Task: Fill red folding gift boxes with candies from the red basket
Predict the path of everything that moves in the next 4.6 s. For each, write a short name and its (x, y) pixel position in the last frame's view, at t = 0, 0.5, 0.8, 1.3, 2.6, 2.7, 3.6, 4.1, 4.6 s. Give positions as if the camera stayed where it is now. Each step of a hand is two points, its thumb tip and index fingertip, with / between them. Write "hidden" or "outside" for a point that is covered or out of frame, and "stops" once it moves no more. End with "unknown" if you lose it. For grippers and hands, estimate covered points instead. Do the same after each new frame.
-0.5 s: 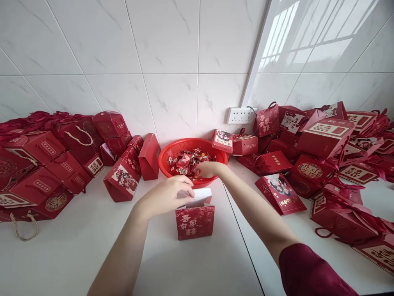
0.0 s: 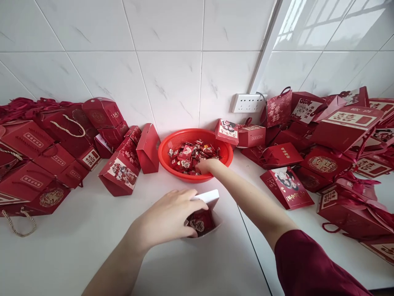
red floral gift box: (202, 219) (209, 228) (203, 224) (204, 212) (200, 203) (199, 203) (163, 208) (143, 177) (144, 175)
small orange wrapped candy: hidden hidden (206, 160) (218, 155) hidden hidden hidden hidden hidden
left hand: (195, 230)/(204, 219) (194, 240)/(203, 229) (192, 230)/(212, 212) (189, 212)/(213, 192) (197, 193)/(204, 183) (197, 195)/(201, 188) (140, 205)/(139, 214) (133, 176)/(131, 181) (134, 172)/(131, 176)
right hand: (199, 176)/(198, 172) (206, 163)/(202, 163) (207, 166)/(208, 164) (224, 159)/(226, 159) (208, 190)/(206, 194) (207, 192)/(206, 196) (210, 210)/(207, 194) (203, 219)/(191, 212) (197, 226)/(186, 222)

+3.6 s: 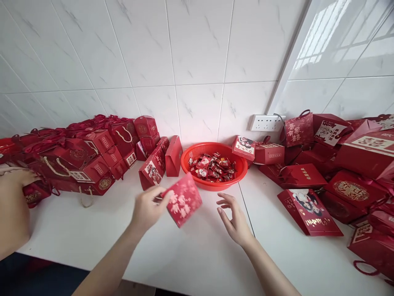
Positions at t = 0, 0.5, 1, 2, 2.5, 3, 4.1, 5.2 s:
red floral gift box: (183, 201) (169, 175) (170, 174) (169, 170) stops
red gift box with cartoon wedding couple: (309, 211) (309, 211) (309, 211) (309, 211) (303, 202) (284, 208) (216, 189) (223, 227)
left hand: (170, 191)/(168, 199) (163, 173)/(161, 177) (164, 171)/(161, 173) (185, 178)/(183, 169) (218, 212)/(221, 198) (220, 211)/(222, 200) (215, 188)/(214, 170) (213, 197)/(206, 208)
right hand: (221, 210)/(219, 195) (214, 216)/(205, 207) (209, 222)/(200, 217) (281, 205)/(282, 197) (295, 212)/(323, 202) (312, 219)/(305, 215) (229, 179)/(235, 190) (225, 194)/(229, 203)

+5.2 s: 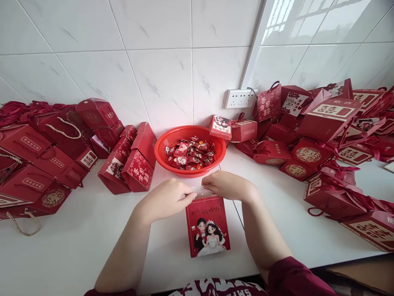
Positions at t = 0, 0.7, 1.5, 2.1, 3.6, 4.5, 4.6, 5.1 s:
red gift box with cartoon wedding couple: (207, 224) (198, 188) (195, 193) (195, 191) (191, 192) (195, 193) (195, 193) (201, 195)
red candy packet with green and white emblem: hidden hidden hidden hidden (182, 161) (210, 156) (211, 156) (212, 162)
left hand: (193, 193)/(187, 208) (193, 197)/(194, 189) (190, 193)/(193, 180) (192, 188)/(194, 177) (175, 165)/(173, 172) (191, 185)/(195, 182) (195, 191)/(198, 183) (197, 195)/(201, 180)
right hand: (206, 185)/(211, 194) (206, 178)/(198, 177) (209, 178)/(206, 177) (193, 150)/(194, 147) (184, 165)/(181, 164) (211, 161)/(211, 154) (212, 162)/(213, 154) (208, 170)/(207, 159)

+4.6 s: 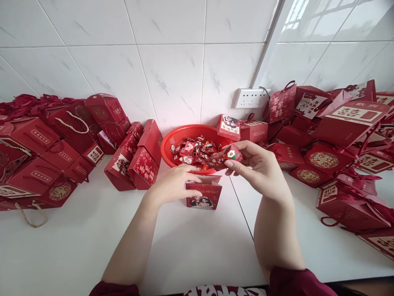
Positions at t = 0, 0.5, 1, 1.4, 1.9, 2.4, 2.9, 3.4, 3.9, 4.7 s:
red candy packet with green and white emblem: (224, 156) (225, 163) (210, 181) hidden hidden hidden hidden hidden hidden hidden
red and white candy packet: hidden hidden hidden hidden hidden hidden hidden (209, 152) (198, 160) (199, 186)
left hand: (203, 192)/(206, 183) (206, 196)/(209, 181) (200, 197)/(211, 186) (188, 185)/(196, 188) (191, 194)/(207, 185) (196, 192)/(210, 187) (194, 192)/(211, 186) (201, 189)/(209, 186) (195, 163)/(196, 163) (204, 182)/(201, 182)
right hand: (226, 163)/(226, 154) (221, 171)/(220, 159) (218, 174)/(211, 172) (226, 160)/(226, 165) (210, 149)/(210, 147) (207, 167)/(203, 145) (208, 153)/(205, 147) (209, 158)/(204, 144) (206, 172)/(197, 156) (206, 178)/(212, 181)

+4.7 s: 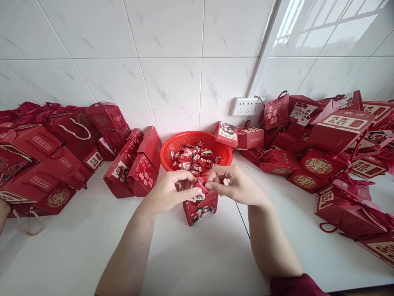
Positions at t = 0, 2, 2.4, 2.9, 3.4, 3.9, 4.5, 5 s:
red gift box with cartoon wedding couple: (201, 207) (206, 213) (216, 216) (212, 195) (216, 200) (205, 201) (210, 203) (204, 200)
small orange wrapped candy: hidden hidden hidden hidden hidden hidden (203, 162) (224, 171)
left hand: (203, 189)/(201, 188) (196, 216)/(216, 199) (210, 212)/(226, 201) (203, 201)/(219, 186) (206, 207)/(226, 194) (193, 207)/(215, 188) (203, 211)/(223, 192) (200, 209)/(218, 190)
right hand: (205, 184)/(211, 187) (219, 183)/(214, 189) (239, 171)/(234, 174) (233, 170)/(229, 170) (208, 176)/(205, 176) (203, 176)/(205, 173) (203, 168)/(202, 165) (231, 175)/(223, 167)

